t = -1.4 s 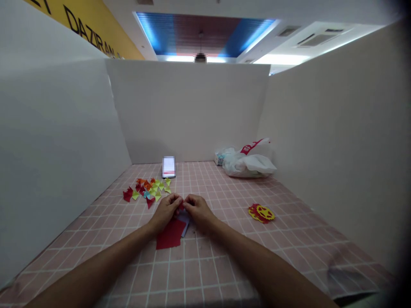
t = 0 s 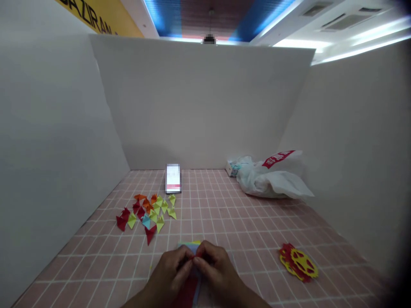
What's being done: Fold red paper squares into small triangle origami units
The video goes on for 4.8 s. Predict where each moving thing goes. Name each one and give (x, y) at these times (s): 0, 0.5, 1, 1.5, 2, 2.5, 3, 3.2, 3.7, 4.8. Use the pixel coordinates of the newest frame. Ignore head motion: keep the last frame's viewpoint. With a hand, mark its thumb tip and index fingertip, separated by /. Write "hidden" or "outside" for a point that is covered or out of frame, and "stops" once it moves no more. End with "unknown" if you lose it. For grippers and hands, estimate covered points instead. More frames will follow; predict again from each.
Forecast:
small folded red paper piece: (194, 258) (193, 259) (192, 259) (196, 250) (195, 254) (195, 261) (194, 261) (193, 260) (193, 254) (196, 262)
left hand: (193, 260)/(193, 269) (190, 267)/(190, 275) (191, 258)/(190, 269) (195, 254)/(193, 264) (195, 254)/(193, 260) (195, 253)/(191, 259) (195, 253)/(191, 265) (193, 252)/(189, 266) (194, 255)/(192, 266) (194, 262)/(190, 274)
right hand: (193, 260)/(198, 267) (195, 265)/(192, 277) (196, 254)/(195, 265) (196, 253)/(199, 259) (194, 259)/(199, 266) (195, 261)/(199, 269) (195, 263)/(197, 273) (193, 265)/(197, 276) (196, 256)/(199, 268) (196, 262)/(204, 279)

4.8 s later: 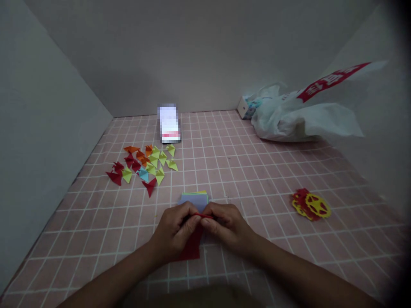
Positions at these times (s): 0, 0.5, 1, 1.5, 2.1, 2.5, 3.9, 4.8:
left hand: (199, 217)/(196, 228) (199, 217)/(196, 229) (199, 216)/(198, 225) (198, 215)/(195, 228) (200, 216)/(200, 223) (203, 220)/(199, 229) (198, 214)/(196, 226) (199, 206)/(198, 218)
right hand: (202, 219)/(212, 232) (206, 215)/(215, 232) (205, 215)/(213, 230) (206, 214)/(211, 227) (205, 211)/(211, 221) (204, 211)/(213, 225) (202, 223)/(209, 237) (201, 210)/(202, 219)

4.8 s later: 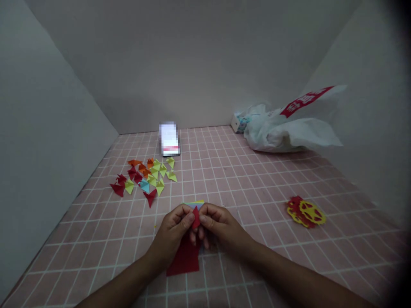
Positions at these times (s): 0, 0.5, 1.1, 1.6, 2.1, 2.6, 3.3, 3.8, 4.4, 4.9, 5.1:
small folded red paper piece: (196, 218) (182, 208) (180, 183) (176, 170) (179, 171) (180, 173) (180, 174) (180, 174) (178, 173) (181, 176) (182, 176)
left hand: (196, 213)/(195, 225) (184, 204)/(180, 209) (182, 180)/(181, 181) (178, 166)/(181, 169) (180, 171)/(181, 176) (181, 173)/(182, 178) (180, 175)/(181, 177) (181, 176)/(181, 177) (179, 174)/(180, 177) (181, 176)/(182, 178) (181, 176)/(182, 178)
right hand: (198, 216)/(199, 226) (202, 208)/(208, 216) (186, 184)/(189, 186) (184, 171)/(182, 176) (185, 177)/(182, 182) (185, 177)/(183, 185) (186, 178)/(183, 183) (187, 177)/(184, 184) (188, 175)/(185, 178) (190, 174)/(187, 179) (190, 175)/(186, 176)

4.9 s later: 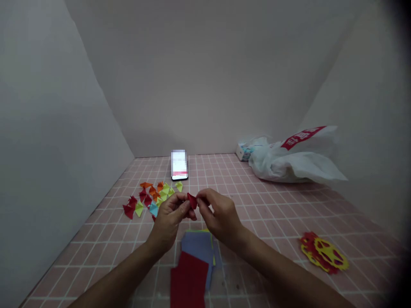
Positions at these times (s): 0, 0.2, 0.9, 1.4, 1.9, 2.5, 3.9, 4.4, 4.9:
small folded red paper piece: (192, 201) (193, 201) (191, 202) (191, 202) (192, 203) (194, 199) (192, 203) (194, 210) (195, 213)
right hand: (200, 199)/(197, 205) (200, 200)/(197, 201) (193, 206)/(194, 212) (193, 201)/(193, 206) (194, 202)/(195, 208) (197, 198)/(201, 206) (195, 207)/(198, 214) (192, 202)/(198, 207) (192, 205)/(198, 207)

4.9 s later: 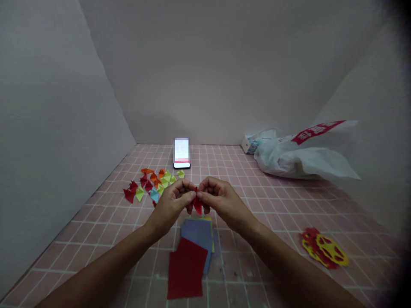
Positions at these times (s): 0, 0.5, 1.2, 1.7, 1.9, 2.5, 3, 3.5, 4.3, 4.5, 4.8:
small folded red paper piece: (197, 201) (196, 203) (197, 207) (198, 207) (194, 197) (194, 195) (191, 189) (194, 190) stops
left hand: (197, 193)/(196, 192) (198, 196)/(196, 196) (200, 201)/(198, 203) (201, 201)/(199, 204) (196, 190)/(193, 193) (188, 193)/(187, 197) (191, 186)/(184, 187) (195, 192)/(192, 183) (195, 195)/(197, 186) (195, 191)/(197, 187) (194, 187)/(196, 190)
right hand: (196, 193)/(201, 195) (198, 195)/(200, 197) (198, 194)/(203, 202) (199, 194)/(202, 203) (202, 183)/(205, 196) (199, 197)/(200, 199) (200, 187)/(200, 186) (197, 189)/(196, 189) (194, 194)/(198, 191) stops

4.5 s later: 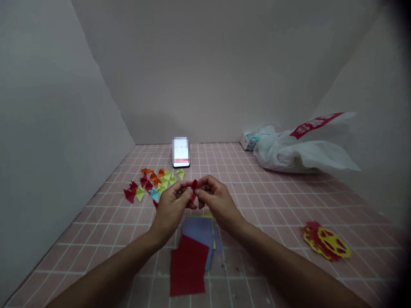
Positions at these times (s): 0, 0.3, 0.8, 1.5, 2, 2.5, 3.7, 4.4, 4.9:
left hand: (194, 188)/(196, 184) (193, 185)/(195, 187) (195, 188)/(195, 187) (194, 188)/(193, 189) (195, 188)/(194, 190) (197, 191)/(197, 194) (195, 187)/(194, 197) stops

